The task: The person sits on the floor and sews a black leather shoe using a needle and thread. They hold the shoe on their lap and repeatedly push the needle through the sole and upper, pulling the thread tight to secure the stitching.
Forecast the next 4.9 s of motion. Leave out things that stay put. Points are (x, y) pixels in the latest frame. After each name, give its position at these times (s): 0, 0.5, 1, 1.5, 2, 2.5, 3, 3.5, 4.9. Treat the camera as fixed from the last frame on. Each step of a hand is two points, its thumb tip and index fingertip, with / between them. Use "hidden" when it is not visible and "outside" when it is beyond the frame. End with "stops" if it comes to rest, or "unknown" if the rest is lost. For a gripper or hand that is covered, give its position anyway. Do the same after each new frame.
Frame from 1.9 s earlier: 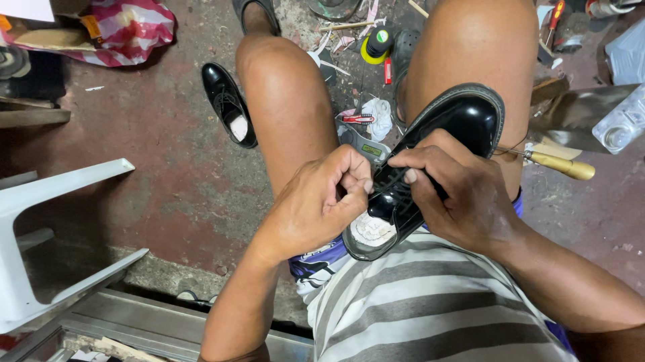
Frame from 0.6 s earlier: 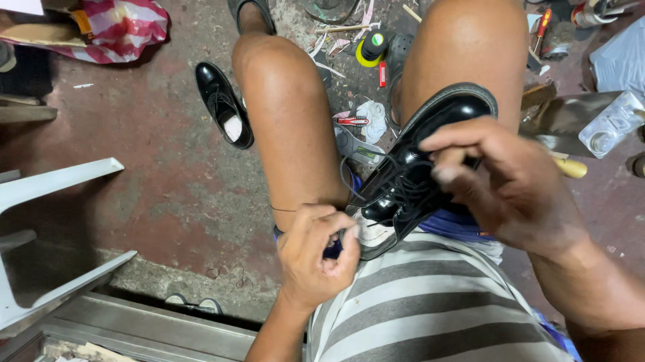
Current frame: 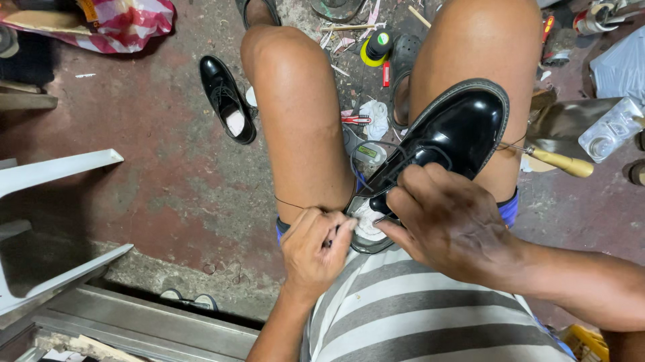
black leather lace-up shoe: (435, 156) (429, 151) (393, 164) (377, 158) (368, 158) (369, 162) (371, 167) (370, 169) (369, 160)
wooden-handled stitching awl: (552, 160) (552, 160) (552, 160) (555, 139) (555, 139) (550, 134) (540, 126) (528, 131) (535, 126)
black sewing thread: (290, 204) (302, 210) (292, 228) (305, 220) hidden hidden hidden hidden (471, 136)
left hand: (355, 220)/(342, 222) (357, 232)/(358, 232) (382, 215)/(381, 202) (382, 196)/(385, 172) (370, 198)/(376, 174) (372, 194)/(380, 167) (377, 192)/(384, 163) (382, 190)/(389, 162) (380, 184)/(381, 162)
right hand: (383, 229)/(400, 209) (385, 212)/(397, 201) (387, 228)/(397, 213) (524, 155)/(528, 125) (525, 140)/(515, 129) (528, 139)/(517, 125) (529, 139)/(519, 125) (523, 145)/(512, 130) (488, 144)/(547, 138)

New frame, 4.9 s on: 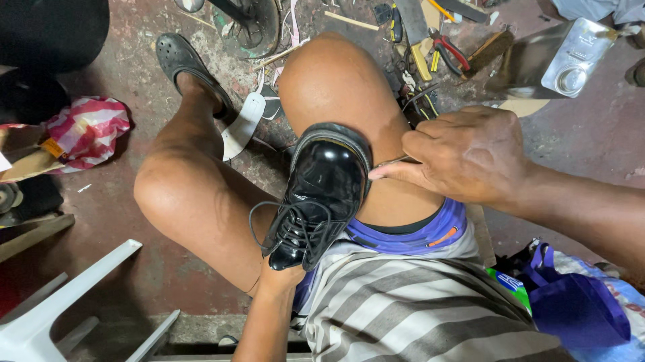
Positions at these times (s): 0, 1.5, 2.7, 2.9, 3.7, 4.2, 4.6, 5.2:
black leather lace-up shoe: (317, 196) (307, 189) (324, 206) (327, 194) (326, 193) (322, 197) (317, 194) (305, 206)
wooden-handled stitching awl: (411, 159) (454, 182) (453, 171) (420, 167) (407, 167) (447, 193) (411, 177) (357, 198)
black sewing thread: (379, 166) (394, 198) (405, 163) (399, 173) (258, 279) (395, 169) (376, 179) (236, 294)
left hand: (318, 231)/(316, 206) (392, 203)/(393, 145) (264, 278)/(231, 252) (281, 280)/(266, 272) (230, 300)/(232, 291) (278, 251)/(284, 244) (283, 243)/(285, 240) (303, 243)/(310, 232)
right hand: (382, 182)/(434, 161) (415, 202)/(415, 193) (436, 173)/(421, 127) (378, 202)/(393, 137) (365, 187)/(377, 135) (413, 219)/(406, 125) (382, 189)/(391, 181) (317, 197)/(342, 198)

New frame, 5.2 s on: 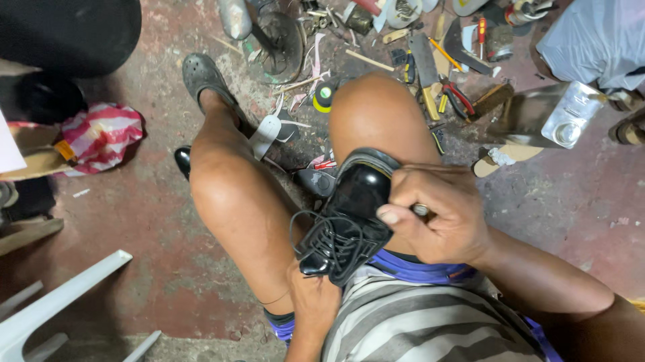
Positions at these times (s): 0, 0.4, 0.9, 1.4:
black leather lace-up shoe: (349, 216) (354, 220) (358, 217) (377, 199)
wooden-handled stitching awl: (419, 209) (419, 211) (520, 147) (466, 195)
black sewing thread: (274, 300) (273, 304) (442, 174) (455, 164)
left hand: (335, 254)/(342, 244) (337, 269)/(341, 260) (249, 251)/(205, 231) (422, 203)/(386, 137)
right hand: (380, 206)/(403, 209) (384, 201)/(407, 205) (505, 147)/(487, 146) (457, 205)/(438, 180)

